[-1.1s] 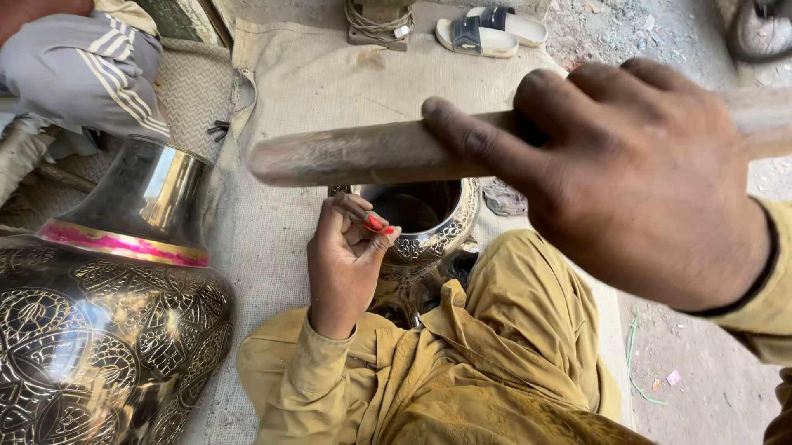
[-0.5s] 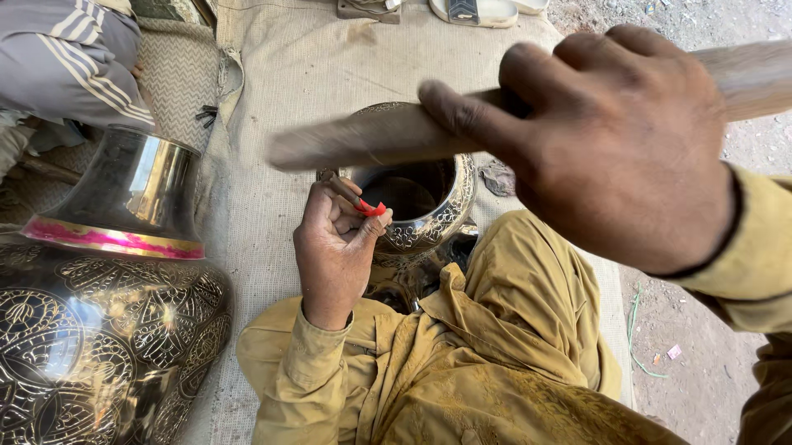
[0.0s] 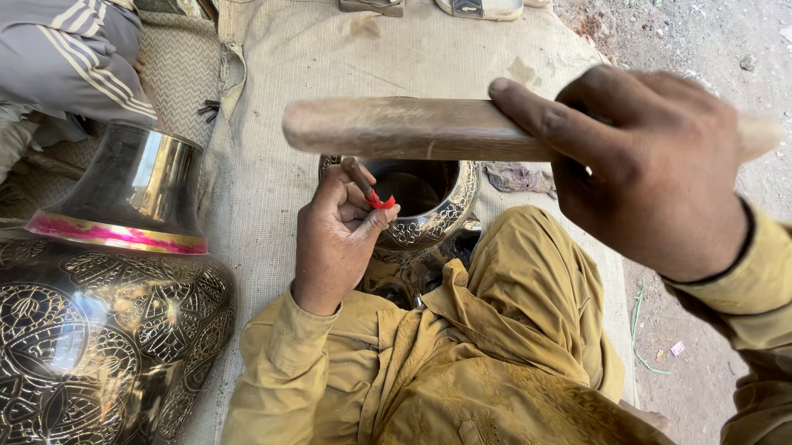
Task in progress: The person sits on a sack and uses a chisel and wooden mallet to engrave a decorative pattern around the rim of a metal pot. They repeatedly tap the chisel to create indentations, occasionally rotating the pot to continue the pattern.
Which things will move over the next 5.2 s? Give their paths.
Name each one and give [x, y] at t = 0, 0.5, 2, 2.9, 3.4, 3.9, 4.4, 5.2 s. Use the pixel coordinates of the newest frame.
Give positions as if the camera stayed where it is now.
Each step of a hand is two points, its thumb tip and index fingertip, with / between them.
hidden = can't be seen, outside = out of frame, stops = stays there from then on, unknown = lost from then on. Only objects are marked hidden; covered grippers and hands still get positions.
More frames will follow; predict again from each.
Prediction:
metal chisel with red band: [368, 190] [433, 221] [342, 195] [303, 222] [309, 222] [295, 242] [303, 238] [309, 230]
wooden mallet stick: [532, 131] [526, 220] [520, 103] [470, 255] [465, 259] [485, 228] [499, 205] hidden
engraved metal pot with fluted base: [411, 222] [411, 222] [411, 222] [397, 206] [396, 207] [389, 201] stops
left hand: [396, 206]/[374, 184] [413, 232]/[447, 208] [374, 204]/[355, 195] [323, 211]/[314, 210] [327, 214]/[321, 210] [314, 232]/[302, 225] [313, 223]/[315, 219] [316, 217]/[321, 227]
right hand: [548, 129]/[497, 95] [557, 244]/[564, 208] [493, 86]/[423, 83] [453, 219]/[452, 214] [448, 224]/[445, 216] [473, 233]/[473, 224] [483, 227]/[501, 182] [459, 162]/[472, 125]

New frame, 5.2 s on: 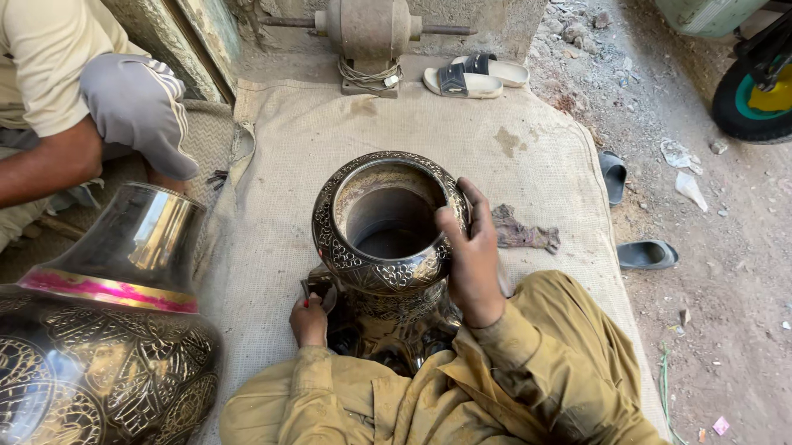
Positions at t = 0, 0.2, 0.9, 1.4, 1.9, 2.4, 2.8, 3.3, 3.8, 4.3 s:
metal chisel with red band: [306, 292] [300, 297] [327, 320] [392, 355] [392, 353] [366, 330] [363, 252] [332, 255] [328, 297] [328, 310]
wooden mallet stick: hidden hidden hidden hidden hidden [487, 239] [508, 245] [490, 302] [495, 317] [490, 299]
engraved metal pot with fluted base: [389, 257] [390, 257] [375, 243] [397, 255] [382, 250] [390, 251] stops
left hand: [314, 278]/[319, 288] [311, 285]/[315, 293] [331, 302]/[341, 307] [396, 335]/[405, 339] [399, 343]/[410, 345] [389, 324]/[373, 308] [394, 262]/[371, 234] [370, 269]/[344, 239] [357, 295]/[335, 280] [349, 297]/[333, 288]
right hand: [455, 209]/[466, 178] [428, 223]/[450, 178] [412, 182]/[397, 147] [435, 187]/[416, 170] [444, 175]/[428, 177] [476, 256]/[490, 228] [489, 274]/[503, 252] [480, 342]/[490, 316] [475, 323]/[474, 313] [477, 305]/[470, 293]

